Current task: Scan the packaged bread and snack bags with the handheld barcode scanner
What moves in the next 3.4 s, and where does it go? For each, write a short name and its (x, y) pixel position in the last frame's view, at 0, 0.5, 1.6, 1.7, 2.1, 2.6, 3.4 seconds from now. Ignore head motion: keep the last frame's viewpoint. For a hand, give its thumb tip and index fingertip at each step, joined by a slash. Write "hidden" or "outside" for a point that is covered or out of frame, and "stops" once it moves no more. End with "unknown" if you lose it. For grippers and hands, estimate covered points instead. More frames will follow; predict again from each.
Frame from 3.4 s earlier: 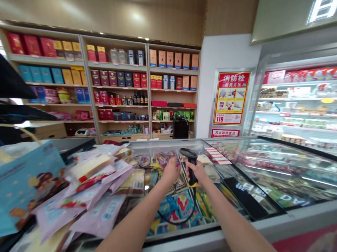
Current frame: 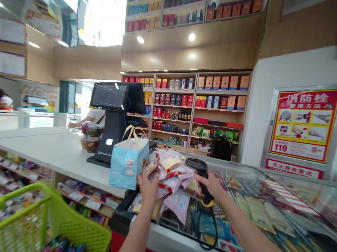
black and yellow barcode scanner: (202, 178) (224, 185) (236, 187) (233, 189) (236, 188) (233, 188) (234, 190)
toast pack with red trim: (151, 167) (151, 174) stops
clear-wrapped sandwich bread: (194, 184) (194, 184) (200, 184) (201, 185) (215, 187) (211, 170) (216, 182)
left hand: (156, 175)/(148, 171) (177, 229)/(179, 198) (194, 183)/(194, 185) (194, 181)/(194, 185) (209, 185)/(206, 185) (210, 174)/(205, 173) (213, 188)/(210, 179)
right hand: (194, 176)/(196, 176) (220, 182)/(219, 188) (235, 184)/(227, 184) (232, 186)/(224, 186) (233, 184)/(226, 184) (225, 184)/(227, 191) (228, 186)/(226, 186)

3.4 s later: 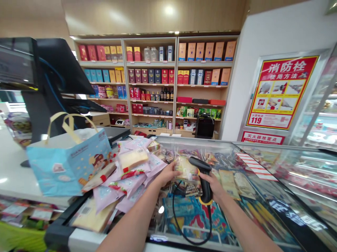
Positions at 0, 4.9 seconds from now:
black and yellow barcode scanner: (203, 176) (199, 163)
clear-wrapped sandwich bread: (186, 169) (248, 169)
left hand: (183, 176)/(182, 166) (171, 162)/(166, 160)
right hand: (197, 173)/(196, 172) (192, 164)/(195, 165)

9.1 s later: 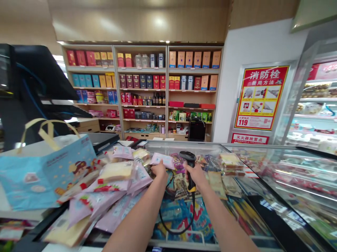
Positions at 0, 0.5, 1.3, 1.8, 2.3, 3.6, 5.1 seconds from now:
black and yellow barcode scanner: (190, 166) (189, 169) (191, 168) (180, 178) (181, 179) (244, 181) (178, 175)
pink snack bag: hidden hidden (177, 171) (157, 152) (160, 154) (214, 166) (214, 170)
right hand: (182, 164)/(186, 167) (181, 171)/(185, 171) (183, 168)/(188, 171) (173, 179)/(177, 180) (173, 179)/(177, 182) (233, 174)/(235, 176) (171, 172)/(175, 177)

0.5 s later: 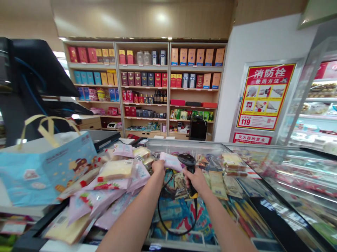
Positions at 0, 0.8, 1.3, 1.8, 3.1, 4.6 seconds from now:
black and yellow barcode scanner: (190, 169) (192, 167) (181, 178) (182, 178) (246, 181) (179, 174)
pink snack bag: hidden (177, 170) (157, 150) (160, 152) (216, 166) (215, 170)
right hand: (181, 170)/(185, 170) (184, 167)/(188, 170) (173, 178)/(177, 179) (173, 178)/(177, 181) (235, 175)/(237, 176) (171, 171)/(176, 176)

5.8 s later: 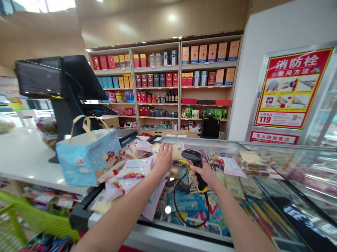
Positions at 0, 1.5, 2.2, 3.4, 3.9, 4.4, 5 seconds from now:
black and yellow barcode scanner: (196, 166) (195, 167) (193, 168) (238, 172) (262, 179) (224, 174) (195, 166)
toast pack with red trim: (176, 151) hidden (172, 154) (270, 187) stops
right hand: (189, 166)/(194, 170) (188, 165)/(192, 171) (186, 167)/(188, 169) (227, 165)/(229, 168) (253, 177)/(255, 182) (212, 172)/(216, 173) (186, 164)/(192, 167)

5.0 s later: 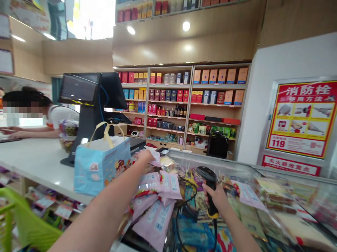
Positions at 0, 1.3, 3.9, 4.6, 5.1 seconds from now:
black and yellow barcode scanner: (210, 186) (204, 190) (260, 197) (218, 191) (217, 190)
pink snack bag: (154, 156) (182, 159) hidden (255, 189) (255, 189)
pink snack bag: (170, 185) (170, 185) (170, 185) (186, 190) (186, 161)
left hand: (156, 156)/(150, 153) (180, 162)/(179, 160) (186, 173)/(181, 170) (177, 186)/(180, 180) (183, 162)/(182, 160)
right hand: (200, 183)/(206, 188) (197, 190)/(199, 191) (249, 190)/(252, 195) (211, 184)/(213, 194) (209, 185)/(211, 191)

